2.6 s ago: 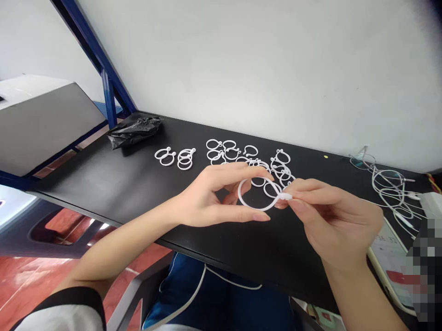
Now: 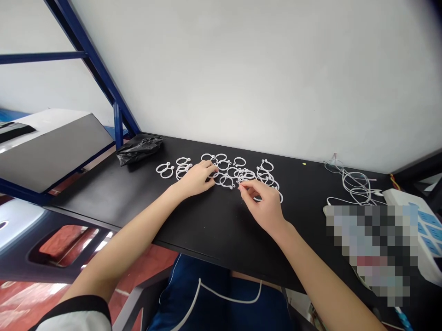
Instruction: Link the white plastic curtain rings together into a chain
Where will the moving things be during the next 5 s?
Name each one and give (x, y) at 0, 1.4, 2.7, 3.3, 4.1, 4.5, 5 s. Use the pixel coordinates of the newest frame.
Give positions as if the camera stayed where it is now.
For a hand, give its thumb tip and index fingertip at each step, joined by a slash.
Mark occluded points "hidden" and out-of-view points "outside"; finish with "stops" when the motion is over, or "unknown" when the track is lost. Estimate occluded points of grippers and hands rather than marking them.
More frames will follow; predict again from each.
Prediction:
white plastic curtain ring: (213, 172) (232, 183) (230, 185) (229, 183) stops
left hand: (212, 178)/(219, 174) (231, 188)/(229, 195) (239, 203)/(236, 175) (238, 197)/(236, 175) stops

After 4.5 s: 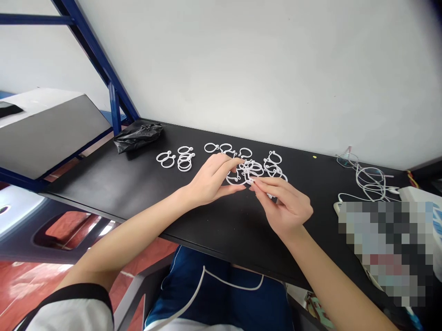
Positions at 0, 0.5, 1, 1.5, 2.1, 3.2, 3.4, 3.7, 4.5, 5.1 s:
white plastic curtain ring: (236, 175) (235, 175) (235, 175) (236, 176) (236, 178) (238, 178) (240, 181) (240, 180) (237, 177) (211, 171)
left hand: (246, 191)/(248, 162) (246, 190)/(247, 164) (246, 189)/(247, 165) (246, 190)/(248, 165) (246, 192)/(250, 163) (248, 193)/(250, 164) (248, 195)/(252, 171) (244, 188)/(251, 175) (241, 181)/(250, 170) (229, 170)/(235, 161)
right hand: (254, 186)/(252, 184) (255, 187)/(251, 183) (255, 187)/(252, 185) (255, 189)/(253, 187) (253, 188)/(252, 188) (252, 189)/(251, 188) (252, 189)/(250, 190) (249, 190)/(246, 189) (249, 189)/(244, 188) (255, 182)/(267, 165)

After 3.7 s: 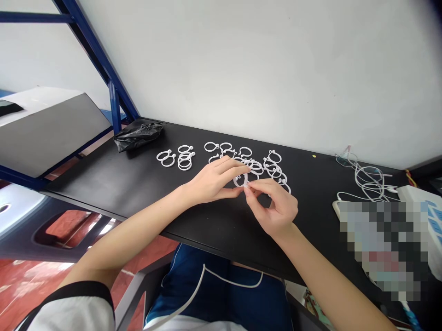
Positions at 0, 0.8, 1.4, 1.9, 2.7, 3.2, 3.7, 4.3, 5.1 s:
white plastic curtain ring: (240, 178) (238, 175) (211, 170) (199, 167) hidden hidden hidden hidden (194, 165)
white plastic curtain ring: (211, 146) (211, 146) (211, 146) (211, 146) (211, 146) (211, 146) (211, 146) (217, 151) (230, 163)
left hand: (244, 187)/(252, 173) (241, 179)/(250, 169) (230, 168)/(235, 160) (189, 165)/(204, 164) (209, 161)/(216, 155) (217, 165)/(215, 150) (220, 165)/(219, 156) (222, 166)/(219, 161) (235, 169)/(230, 173)
right hand: (249, 188)/(246, 187) (249, 188)/(245, 186) (255, 180)/(267, 164) (262, 178)/(261, 169) (256, 182)/(249, 179) (256, 183)/(249, 183) (256, 183)/(249, 182) (255, 183)/(249, 183) (250, 182)/(257, 163)

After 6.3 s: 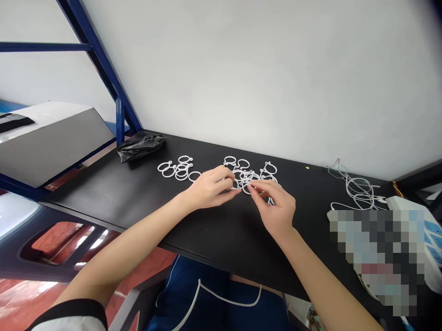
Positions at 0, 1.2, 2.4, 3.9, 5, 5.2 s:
white plastic curtain ring: (239, 182) (225, 186) stops
left hand: (239, 190)/(228, 192) (244, 210)/(239, 188) (243, 207)/(238, 187) (243, 205)/(238, 189) stops
right hand: (253, 188)/(248, 186) (248, 201)/(249, 197) (249, 200)/(249, 199) stops

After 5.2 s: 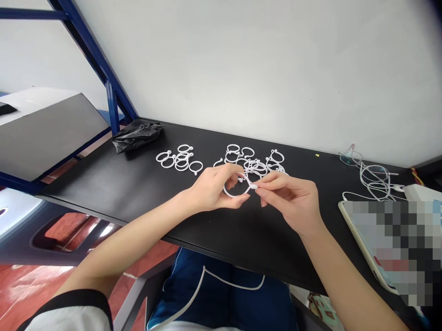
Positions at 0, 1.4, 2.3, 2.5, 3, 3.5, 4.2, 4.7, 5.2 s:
white plastic curtain ring: (237, 186) (240, 180) (200, 154) (201, 155) hidden hidden (201, 156) stops
white plastic curtain ring: (219, 165) (219, 165) (219, 165) (219, 165) (221, 166) (224, 158) (269, 181) (267, 185) (267, 188)
left hand: (249, 195)/(244, 178) (250, 187)/(244, 175) (205, 157)/(201, 148) (205, 159)/(201, 150) (224, 168)/(221, 165) (226, 164)/(222, 169) (253, 194)/(259, 197) (254, 197)/(260, 198) (255, 200)/(260, 202)
right hand: (257, 191)/(258, 193) (253, 184)/(251, 178) (252, 182)/(253, 184) (251, 182)/(252, 185) (253, 181)/(254, 184) (254, 179)/(255, 182) (274, 168)/(260, 174) (270, 171)/(264, 179) (272, 169)/(267, 181)

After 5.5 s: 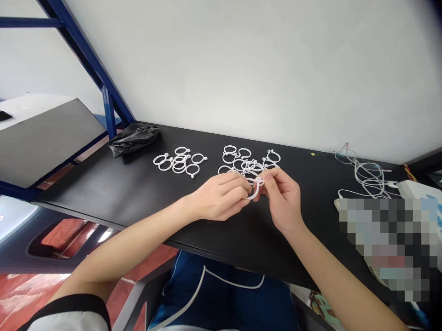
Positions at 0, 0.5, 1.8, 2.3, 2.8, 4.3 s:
white plastic curtain ring: (253, 188) (251, 186) (246, 183) (246, 186) (239, 191) (234, 189)
left hand: (248, 202)/(247, 204) (242, 197)/(247, 199) (239, 194)/(243, 201) (244, 196)/(246, 197) (255, 212)/(240, 187) (247, 193)/(243, 194)
right hand: (263, 173)/(259, 185) (264, 174)/(257, 183) (262, 181)/(256, 178) (261, 181)/(255, 183) (255, 186)/(251, 188) (251, 185)/(251, 190)

